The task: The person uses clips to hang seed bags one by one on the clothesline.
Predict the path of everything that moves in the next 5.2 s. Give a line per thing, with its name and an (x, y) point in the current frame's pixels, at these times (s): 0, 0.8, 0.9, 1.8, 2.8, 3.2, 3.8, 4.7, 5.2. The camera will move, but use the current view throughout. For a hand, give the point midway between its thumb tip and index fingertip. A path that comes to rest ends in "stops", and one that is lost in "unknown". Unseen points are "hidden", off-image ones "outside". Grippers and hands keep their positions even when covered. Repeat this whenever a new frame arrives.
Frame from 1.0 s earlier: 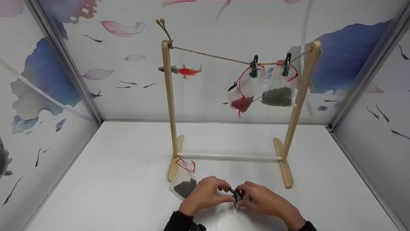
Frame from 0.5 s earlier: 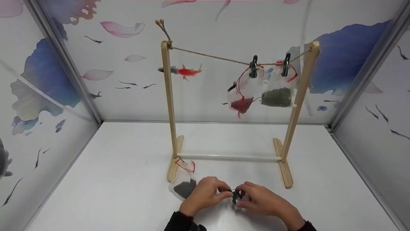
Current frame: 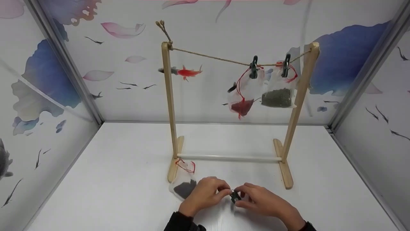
dark green clip: (235, 196) (206, 181) (199, 176) (169, 167) (172, 161) (179, 142) (188, 93) (194, 55) (198, 54)
mesh bag of black seeds with red drawstring: (184, 182) (184, 182) (184, 182) (183, 184) (188, 177) (199, 153) (207, 112) (206, 82) (205, 82)
left hand: (234, 191) (204, 178) (197, 173) (166, 166) (169, 161) (176, 144) (186, 97) (187, 57) (197, 56)
right hand: (238, 198) (232, 192) (229, 189) (194, 172) (198, 165) (204, 147) (214, 104) (215, 67) (213, 65)

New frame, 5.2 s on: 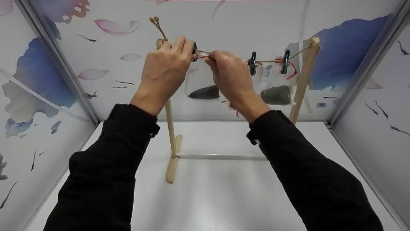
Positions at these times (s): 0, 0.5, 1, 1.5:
dark green clip: (194, 51) (194, 52) (197, 61) (198, 63)
mesh bag of black seeds with red drawstring: (202, 80) (202, 85) (202, 91) (201, 86)
left hand: (194, 53) (198, 51) (200, 62) (197, 81)
right hand: (210, 63) (210, 67) (211, 79) (213, 93)

